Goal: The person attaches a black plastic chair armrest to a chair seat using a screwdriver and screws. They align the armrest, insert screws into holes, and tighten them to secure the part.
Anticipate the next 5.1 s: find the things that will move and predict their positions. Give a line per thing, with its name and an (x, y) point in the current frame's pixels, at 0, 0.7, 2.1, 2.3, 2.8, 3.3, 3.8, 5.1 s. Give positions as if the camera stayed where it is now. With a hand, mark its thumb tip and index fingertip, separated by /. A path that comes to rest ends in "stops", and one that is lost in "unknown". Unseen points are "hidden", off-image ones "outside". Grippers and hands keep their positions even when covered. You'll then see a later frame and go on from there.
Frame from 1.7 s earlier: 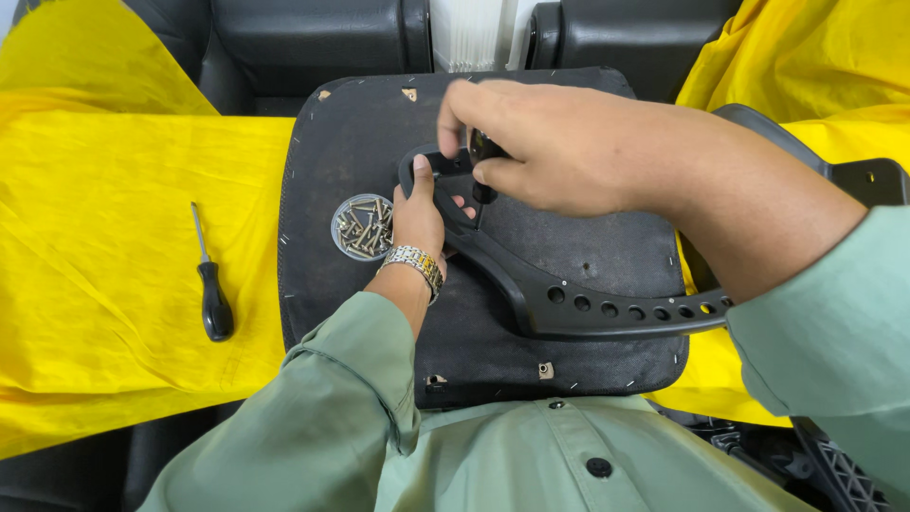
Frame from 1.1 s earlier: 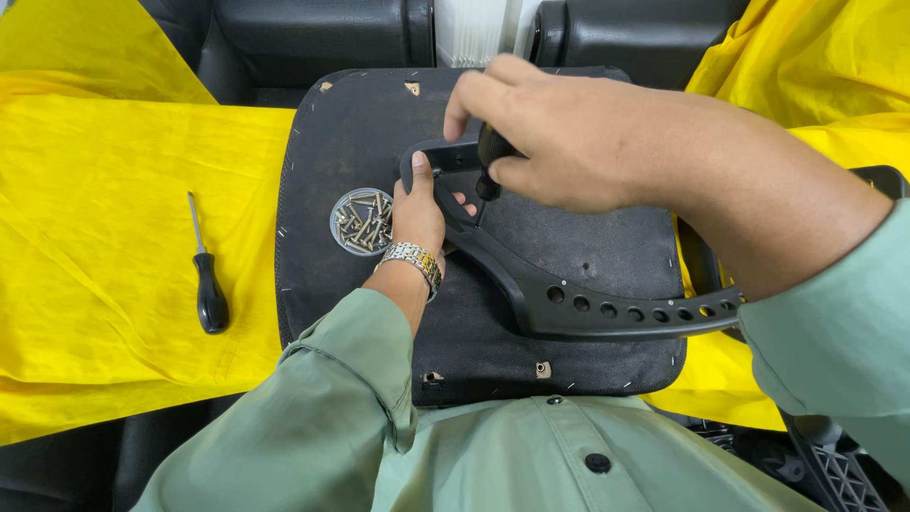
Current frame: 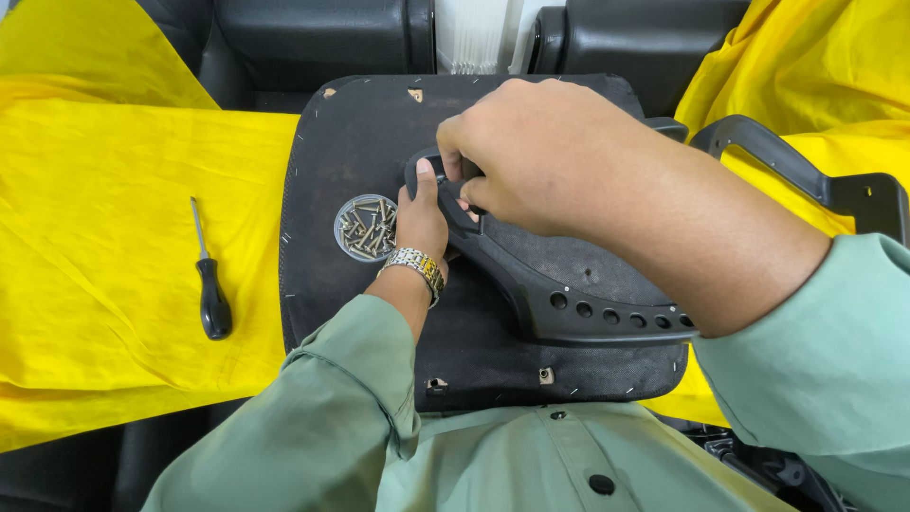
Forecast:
black-handled screwdriver with yellow marking: (475, 182) (490, 187) (490, 188) (489, 187) (498, 186) (560, 243) (543, 235) (537, 241)
left hand: (421, 159)/(440, 176) (422, 160)/(442, 178) (421, 154)/(438, 174) (422, 154)/(439, 174) (420, 157)/(437, 174) (442, 170)/(435, 176) (356, 200)/(350, 193) (380, 226)/(377, 211)
right hand: (475, 197)/(470, 170) (496, 179)/(490, 139) (489, 176)/(497, 127) (505, 177)/(474, 136) (489, 169)/(491, 123) (584, 280)/(585, 243) (526, 281)/(523, 262) (532, 277)/(525, 264)

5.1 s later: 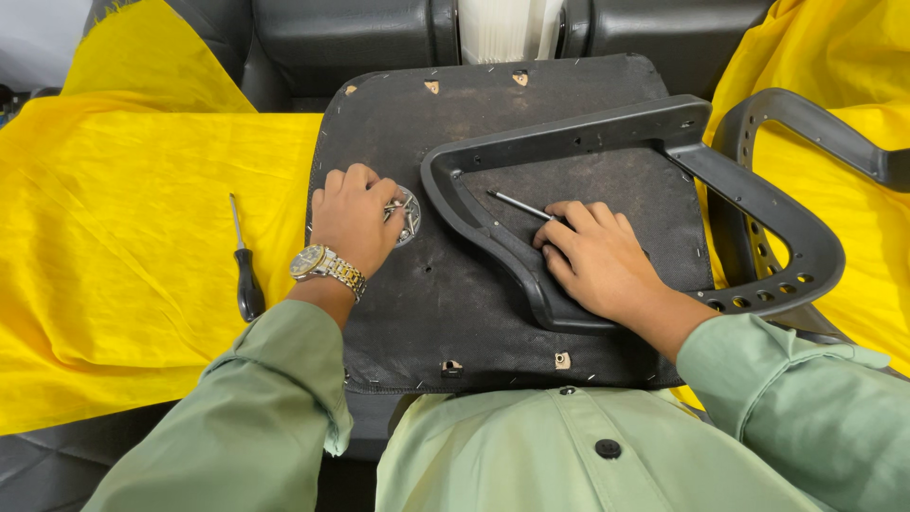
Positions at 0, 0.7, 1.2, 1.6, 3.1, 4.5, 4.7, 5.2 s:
left hand: (401, 211)/(398, 198) (403, 200)/(399, 202) (408, 195)/(402, 197) (410, 197)/(404, 198) (408, 187)/(402, 190) (399, 186)/(390, 190) (399, 185)/(390, 192) (413, 167)/(410, 171)
right hand: (550, 257)/(544, 245) (551, 258)/(544, 245) (551, 258)/(545, 245) (550, 259)/(543, 246) (550, 260)/(535, 238) (548, 264)/(537, 245) (548, 264)/(537, 245) (542, 228)/(534, 207)

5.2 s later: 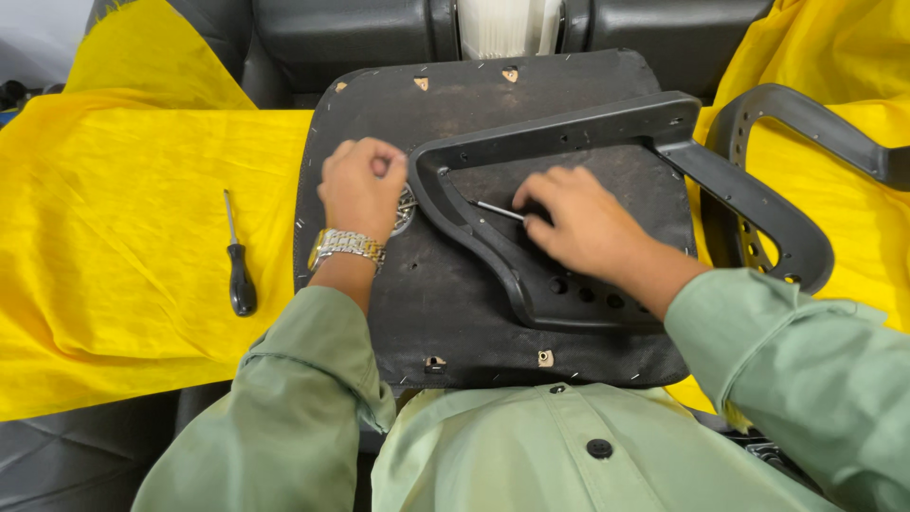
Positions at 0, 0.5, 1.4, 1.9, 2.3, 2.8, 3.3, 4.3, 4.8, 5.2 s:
small metal screw: hidden (486, 183) (487, 163) (474, 172) (493, 161) hidden hidden hidden hidden hidden
left hand: (401, 162)/(398, 167) (481, 176)/(483, 185) (482, 159)/(480, 170) (469, 161)/(470, 169) (488, 160)/(488, 166) (446, 143)/(441, 134) (445, 172)/(439, 147) (464, 163)/(438, 147) (463, 167)/(440, 151) (449, 174)/(443, 147)
right hand: (528, 224)/(521, 203) (488, 189)/(488, 183) (492, 167)/(488, 141) (480, 172)/(484, 169) (502, 148)/(493, 170) (523, 176)/(523, 188) (539, 202)/(539, 193) (550, 172)/(564, 168) (551, 171)/(556, 168) (491, 180)/(501, 179)

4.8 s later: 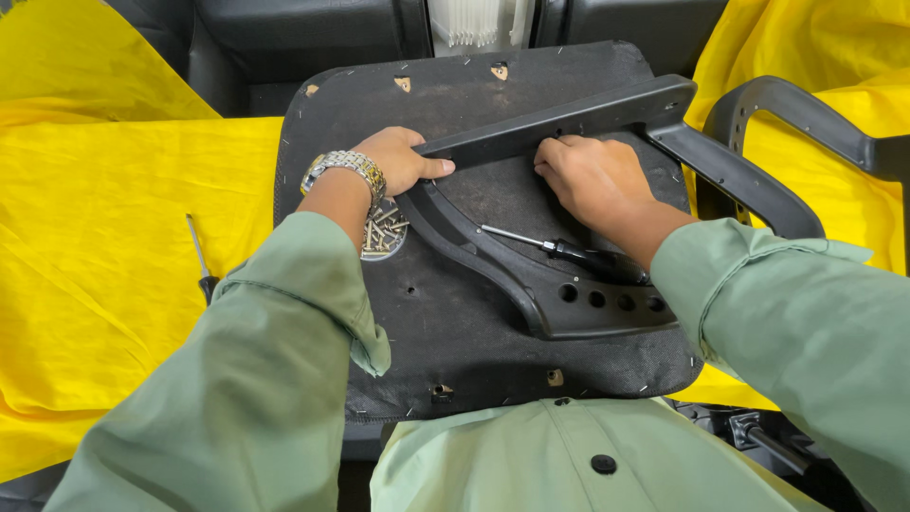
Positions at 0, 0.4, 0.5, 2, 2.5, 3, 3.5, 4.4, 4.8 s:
black plastic chair armrest: (550, 294) (547, 291) (549, 294) (514, 274) (516, 277) (515, 277) (517, 279) (524, 282) (553, 289)
left hand: (449, 170)/(423, 154) (435, 178)/(425, 150) (430, 184)/(430, 167) (450, 132)/(449, 155) (449, 133)/(447, 149) (449, 135)/(446, 150) (448, 137)/(446, 155) (447, 153)/(445, 153) (440, 186)/(441, 150)
right hand: (540, 169)/(544, 166) (481, 185)/(490, 182) (467, 188)/(476, 187) (430, 178)/(444, 170) (430, 179)/(447, 172) (435, 182)/(441, 175) (436, 183)/(446, 176) (445, 196)/(447, 187) (490, 198)/(472, 181)

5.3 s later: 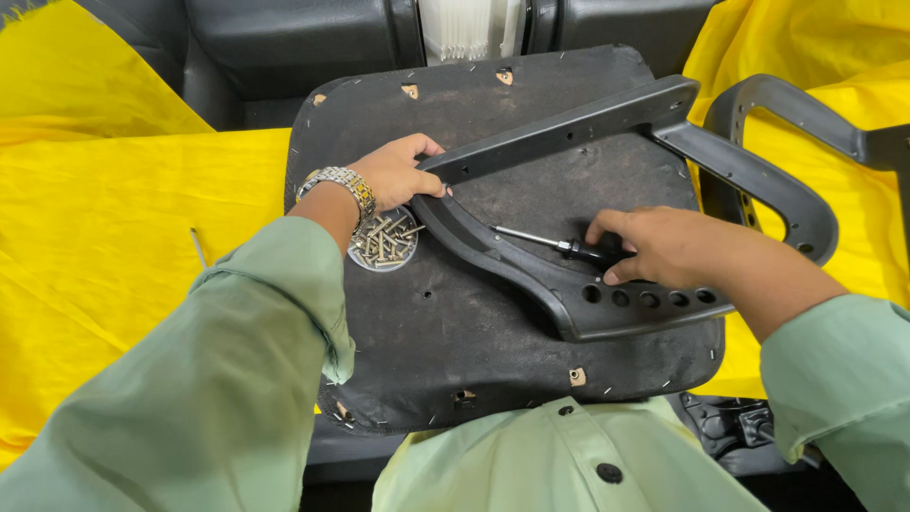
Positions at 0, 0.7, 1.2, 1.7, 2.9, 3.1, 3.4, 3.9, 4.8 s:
black-handled screwdriver with yellow marking: (574, 249) (520, 160) (472, 129) (469, 124) (469, 139) stops
right hand: (606, 284)/(592, 241) (500, 123)/(510, 88) (462, 131)/(461, 65) (464, 129)/(469, 69) (464, 144)/(467, 86) (468, 142)/(474, 80) (468, 142)/(471, 83) (470, 147)/(471, 97) (467, 133)/(483, 76)

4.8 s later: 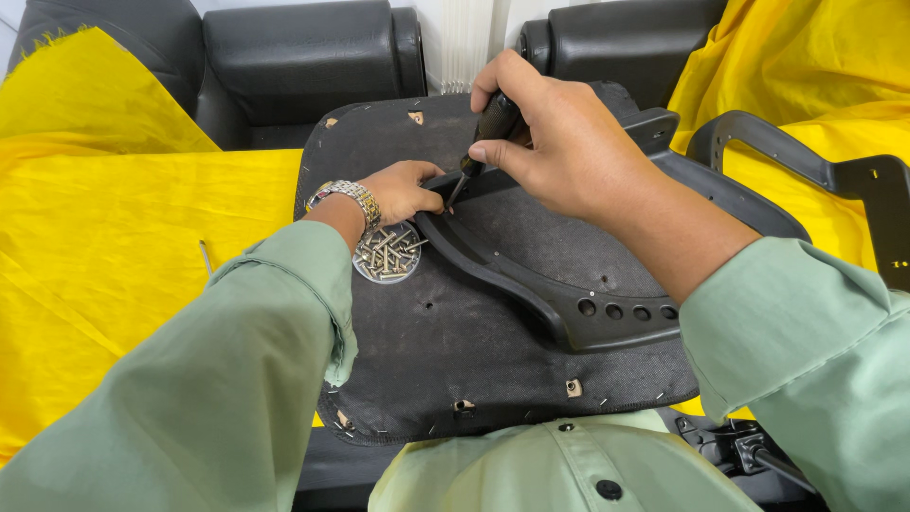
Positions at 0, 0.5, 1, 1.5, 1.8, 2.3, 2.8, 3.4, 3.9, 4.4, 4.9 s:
black-handled screwdriver with yellow marking: (476, 155) (473, 155) (463, 150) (468, 155) (456, 155) (457, 153) (459, 153) (463, 156) (458, 162) stops
left hand: (443, 207)/(448, 193) (442, 207)/(449, 193) (441, 207)/(448, 191) (441, 205)/(448, 193) (441, 205)/(447, 198) (442, 203)/(449, 192) (442, 202)/(450, 193) (441, 182)/(449, 195) (443, 181)/(448, 198) (446, 188)/(448, 202) (443, 173)/(452, 193)
right hand: (471, 155)/(488, 103) (468, 158)/(478, 106) (451, 133)/(465, 73) (464, 136)/(467, 104) (453, 153)/(451, 108) (459, 123)/(441, 81) (467, 141)/(447, 95) (453, 142)/(470, 99) (446, 158)/(461, 121) (448, 164)/(476, 125) (445, 154)/(464, 120)

